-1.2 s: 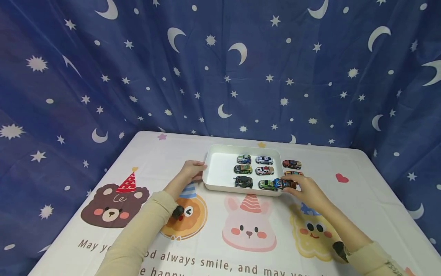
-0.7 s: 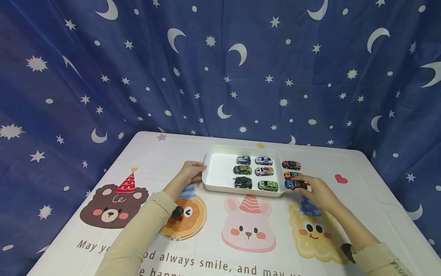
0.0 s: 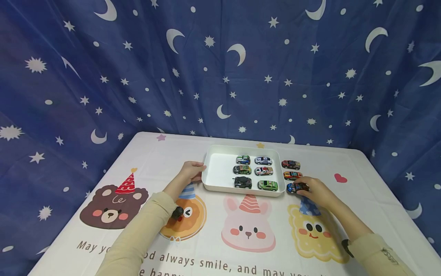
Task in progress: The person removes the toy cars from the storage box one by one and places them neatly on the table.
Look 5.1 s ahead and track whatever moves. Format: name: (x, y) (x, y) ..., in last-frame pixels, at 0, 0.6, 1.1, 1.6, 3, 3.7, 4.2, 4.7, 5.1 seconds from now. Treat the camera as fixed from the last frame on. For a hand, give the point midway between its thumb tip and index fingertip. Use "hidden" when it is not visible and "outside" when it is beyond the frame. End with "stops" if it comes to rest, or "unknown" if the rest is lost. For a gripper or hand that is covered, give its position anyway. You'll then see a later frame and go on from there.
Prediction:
right hand: (294, 188) (293, 189) (292, 188) (292, 179) (249, 154) (241, 157) (242, 160) (242, 157) (249, 156)

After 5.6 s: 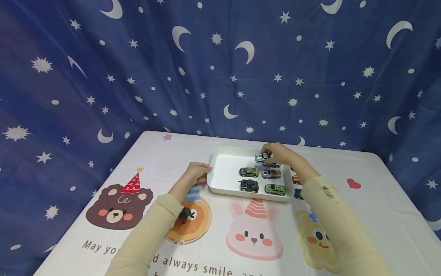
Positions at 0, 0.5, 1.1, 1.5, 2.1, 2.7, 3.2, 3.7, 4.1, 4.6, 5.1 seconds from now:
white, green and blue toy car: (263, 157) (277, 159) (298, 165) (314, 169) (324, 170) stops
right hand: (262, 158) (275, 160) (296, 166) (311, 171) (322, 171) (323, 171) (324, 172) (324, 169) (319, 165) (308, 161) (294, 162)

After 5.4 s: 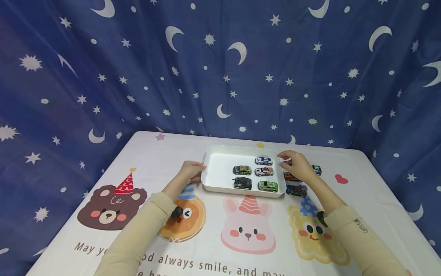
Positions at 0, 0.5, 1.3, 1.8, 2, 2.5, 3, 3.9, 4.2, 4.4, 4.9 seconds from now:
dark green and yellow toy car: (242, 170) (242, 170) (242, 170) (242, 170) (242, 169) (242, 169) (243, 167) (249, 166) (255, 165) (258, 166) (272, 168)
right hand: (278, 160) (261, 163) (246, 167) (244, 167) (242, 169) (241, 172) (242, 169) (249, 168) (254, 167) (258, 167) (272, 170)

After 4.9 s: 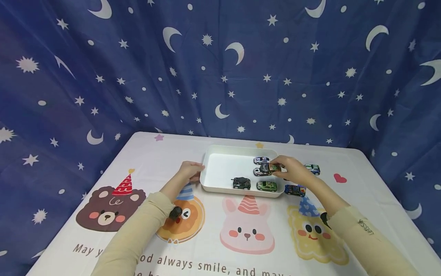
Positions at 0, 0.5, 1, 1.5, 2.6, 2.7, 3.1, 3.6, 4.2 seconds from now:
dark green and yellow toy car: (270, 168) (290, 173) (305, 176) (314, 178) stops
right hand: (271, 169) (291, 174) (306, 176) (315, 180) (316, 181) (316, 179) (309, 174) (293, 170) (265, 172)

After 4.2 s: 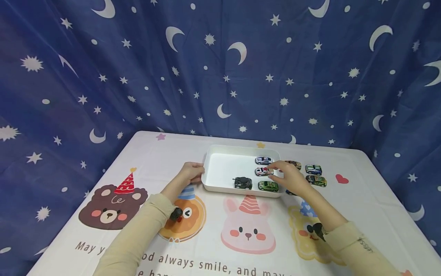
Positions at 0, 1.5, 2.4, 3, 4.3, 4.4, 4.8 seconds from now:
black toy armored vehicle: (243, 182) (242, 181) (248, 176) (262, 174) (298, 183) (301, 183) (311, 187)
right hand: (267, 172) (240, 183) (245, 177) (259, 175) (295, 183) (299, 183) (308, 187)

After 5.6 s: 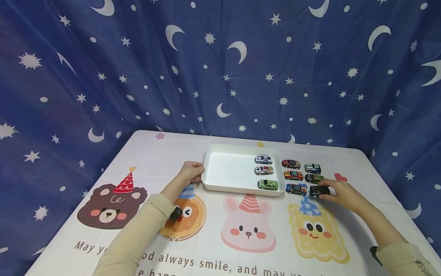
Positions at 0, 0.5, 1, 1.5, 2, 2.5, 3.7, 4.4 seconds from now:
right hand: (318, 193) (318, 193) (316, 192) (314, 184) (294, 170) (274, 161) (261, 159) (261, 160)

